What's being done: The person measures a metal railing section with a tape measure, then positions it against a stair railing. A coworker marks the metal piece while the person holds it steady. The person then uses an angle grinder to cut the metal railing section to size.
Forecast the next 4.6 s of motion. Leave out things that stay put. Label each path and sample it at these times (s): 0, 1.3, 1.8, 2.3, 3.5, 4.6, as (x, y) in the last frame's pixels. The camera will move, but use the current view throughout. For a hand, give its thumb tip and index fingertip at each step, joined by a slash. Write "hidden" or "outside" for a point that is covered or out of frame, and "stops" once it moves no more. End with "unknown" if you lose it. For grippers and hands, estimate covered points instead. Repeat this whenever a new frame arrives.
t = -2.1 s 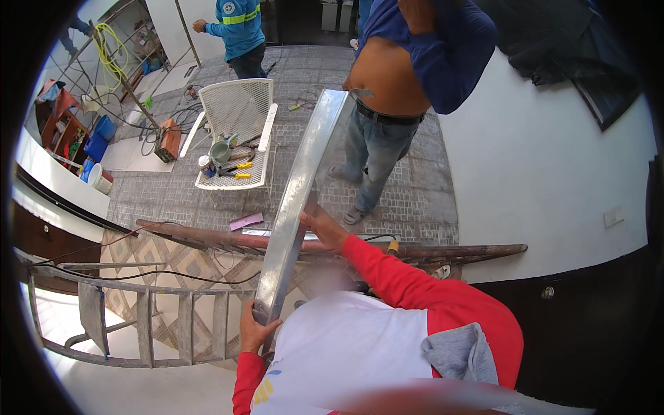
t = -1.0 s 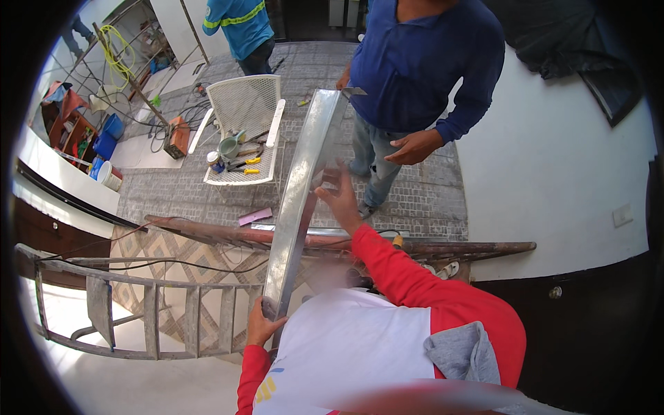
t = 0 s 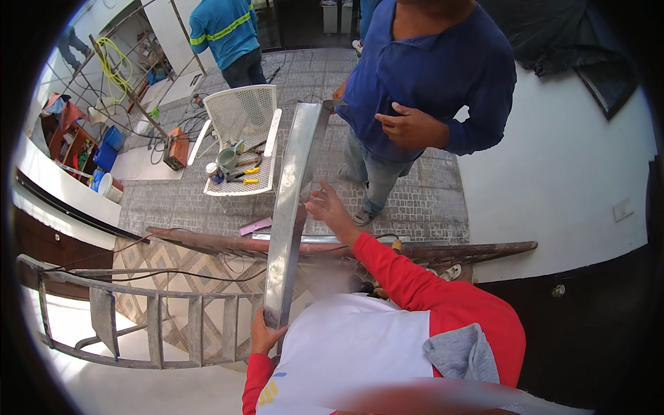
long silver metal channel: (287, 207) (253, 231) (254, 230) (257, 227) (265, 229) (274, 226)
left hand: (288, 327)/(267, 308) (293, 330)/(270, 322) (293, 325)/(269, 316) (296, 323)/(271, 315) (302, 321)/(292, 313) (304, 322)/(294, 314)
right hand: (307, 202)/(321, 180) (248, 236)/(246, 232) (251, 220)/(247, 223) (254, 217)/(249, 219) (255, 212)/(264, 211) (267, 214)/(271, 214)

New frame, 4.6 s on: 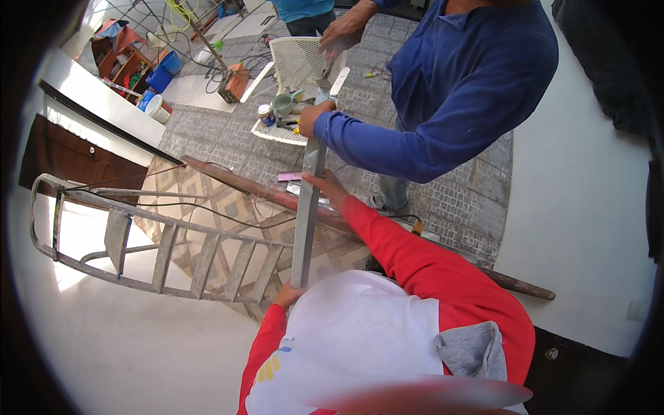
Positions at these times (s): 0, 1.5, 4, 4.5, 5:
right hand: (304, 174)/(309, 175) (301, 184)/(305, 184) (296, 188)/(300, 186) stops

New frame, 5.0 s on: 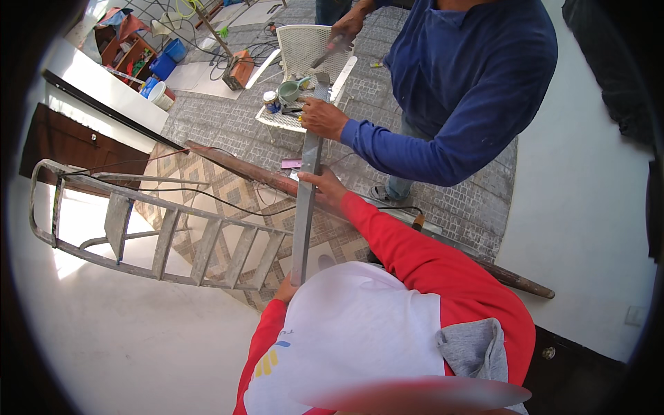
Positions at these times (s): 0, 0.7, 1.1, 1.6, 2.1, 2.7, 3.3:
long silver metal channel: (307, 181) (300, 182) (276, 198) (271, 215) (251, 212) (325, 244) (316, 282)
left hand: (309, 284)/(299, 267) (308, 290)/(298, 271) (306, 300)/(293, 279) (299, 290)/(280, 272) (295, 289)/(275, 268) (293, 291)/(272, 266) (282, 308)/(288, 291)
right hand: (300, 175)/(304, 172) (289, 187)/(296, 176) (270, 230)/(274, 195) (268, 265)/(257, 220) (249, 256)/(243, 205) (334, 259)/(337, 189) (543, 246)/(528, 162)

